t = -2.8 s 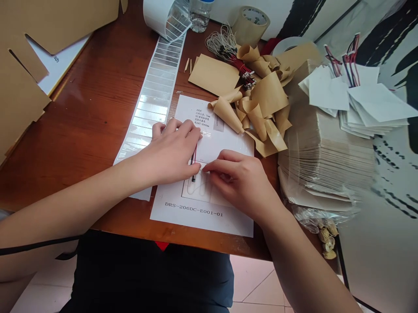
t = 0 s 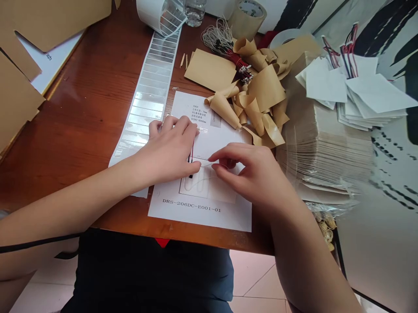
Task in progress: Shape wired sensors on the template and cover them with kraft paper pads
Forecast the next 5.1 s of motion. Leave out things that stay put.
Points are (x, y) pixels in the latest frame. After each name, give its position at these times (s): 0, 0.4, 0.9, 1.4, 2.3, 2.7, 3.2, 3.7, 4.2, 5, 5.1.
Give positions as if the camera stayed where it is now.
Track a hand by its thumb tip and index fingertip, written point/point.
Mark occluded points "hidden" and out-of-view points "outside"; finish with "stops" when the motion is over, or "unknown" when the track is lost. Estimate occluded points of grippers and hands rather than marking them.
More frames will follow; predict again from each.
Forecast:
wired sensor with thin white wire and red-black leads: (193, 173) (193, 173) (194, 174) (195, 176) (195, 179) stops
right hand: (218, 165)/(209, 167) (221, 166)/(204, 173) (218, 170)/(204, 177) (219, 169)/(203, 175) (219, 168)/(213, 174) (222, 174)/(210, 179) (225, 168)/(209, 172) (209, 180)/(206, 182) (207, 192)/(201, 195) (205, 198)/(197, 200) (204, 199)/(196, 200)

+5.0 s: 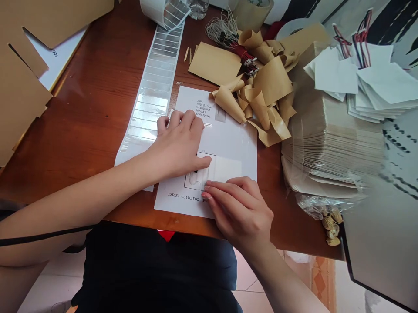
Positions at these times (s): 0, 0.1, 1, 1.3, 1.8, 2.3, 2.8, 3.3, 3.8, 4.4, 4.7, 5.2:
wired sensor with thin white wire and red-black leads: (199, 175) (198, 175) (198, 174) (199, 175) (198, 178) (199, 178) (198, 177) (202, 168) (201, 166) (199, 173) (199, 178) (198, 175)
left hand: (206, 157)/(202, 133) (206, 157)/(201, 133) (206, 157)/(201, 133) (208, 155)/(200, 134) (209, 164)/(201, 134) (210, 164)/(200, 133) (212, 165)/(201, 133) (207, 171)/(207, 138) (208, 169)/(213, 129) (201, 160)/(206, 165) (204, 198)/(205, 193) (190, 185)/(195, 193)
right hand: (210, 192)/(202, 193) (209, 192)/(201, 193) (209, 188)/(206, 192) (209, 188)/(207, 193) (209, 193)/(205, 195) (210, 194)/(204, 196) (211, 194)/(204, 195) (209, 197)/(203, 197) (211, 197)/(204, 199) (210, 196)/(207, 199) (210, 193)/(210, 194) (229, 181)/(214, 187)

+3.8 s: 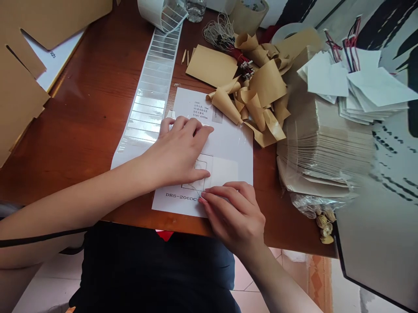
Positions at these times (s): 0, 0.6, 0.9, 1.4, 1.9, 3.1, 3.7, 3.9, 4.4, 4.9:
wired sensor with thin white wire and red-black leads: (199, 166) (196, 173) (196, 178) (195, 175) (196, 172) (195, 172) (195, 173) (195, 175) (194, 157) (197, 180)
left hand: (205, 170)/(210, 131) (198, 160)/(203, 165) (201, 198)/(202, 193) (188, 185)/(192, 193) (192, 188)/(197, 192) (190, 181)/(202, 194) (190, 183)/(199, 195) (207, 199)/(209, 189) (191, 205)/(200, 199) (193, 178)/(194, 185)
right hand: (208, 197)/(201, 199) (207, 196)/(204, 199) (207, 193)/(206, 194) (225, 181)/(211, 188) (204, 174)/(210, 169) (205, 179)/(212, 177) (211, 173)/(210, 173) (214, 170)/(214, 174) (212, 165)/(212, 167) (207, 173)/(210, 170)

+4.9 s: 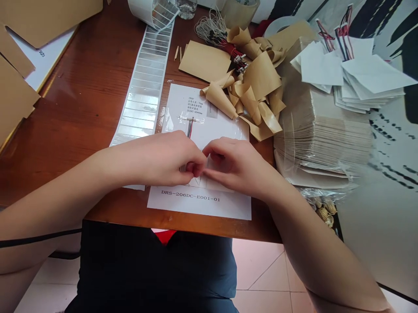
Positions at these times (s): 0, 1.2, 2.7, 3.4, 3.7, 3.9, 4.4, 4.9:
left hand: (188, 175)/(189, 182) (187, 167)/(188, 172) (190, 166)/(190, 167) (190, 166)/(190, 170) (191, 166)/(187, 169) (192, 165)/(186, 167) (190, 165)/(185, 168) (186, 168)/(186, 172)
right hand: (202, 169)/(205, 165) (198, 178)/(203, 168) (200, 172)/(214, 171) (198, 175)/(208, 171) (205, 170)/(211, 171) (203, 171)/(211, 172) (200, 175)/(208, 174) (204, 170)/(212, 170)

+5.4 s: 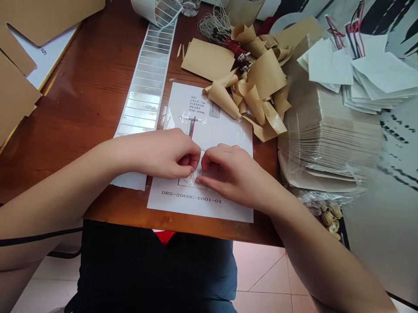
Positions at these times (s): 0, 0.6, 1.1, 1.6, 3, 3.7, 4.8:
left hand: (187, 170)/(185, 173) (191, 167)/(186, 169) (192, 167)/(186, 169) (191, 167)/(186, 169) (195, 164)/(193, 167) (194, 166)/(200, 156) (191, 165)/(201, 154)
right hand: (199, 177)/(208, 175) (201, 175)/(207, 174) (201, 175)/(208, 174) (200, 173)/(210, 174) (200, 168)/(205, 172) (202, 165)/(201, 170) (193, 175)/(208, 182)

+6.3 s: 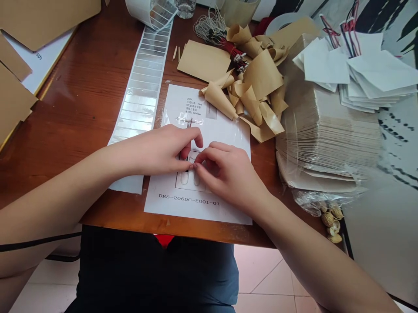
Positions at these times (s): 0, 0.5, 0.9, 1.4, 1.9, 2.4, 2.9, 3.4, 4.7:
left hand: (192, 165)/(197, 151) (190, 165)/(193, 157) (191, 163)/(195, 153) (192, 162)/(193, 154) (194, 160)/(192, 158) (193, 160)/(191, 158) (191, 160)/(190, 159) (191, 165)/(191, 160) (186, 160)/(188, 157)
right hand: (199, 164)/(197, 170) (199, 164)/(199, 170) (198, 162)/(198, 169) (206, 158)/(204, 162) (208, 153)/(205, 158) (198, 160)/(202, 151) (196, 162)/(200, 146) (199, 157)/(198, 148) (209, 160)/(196, 168)

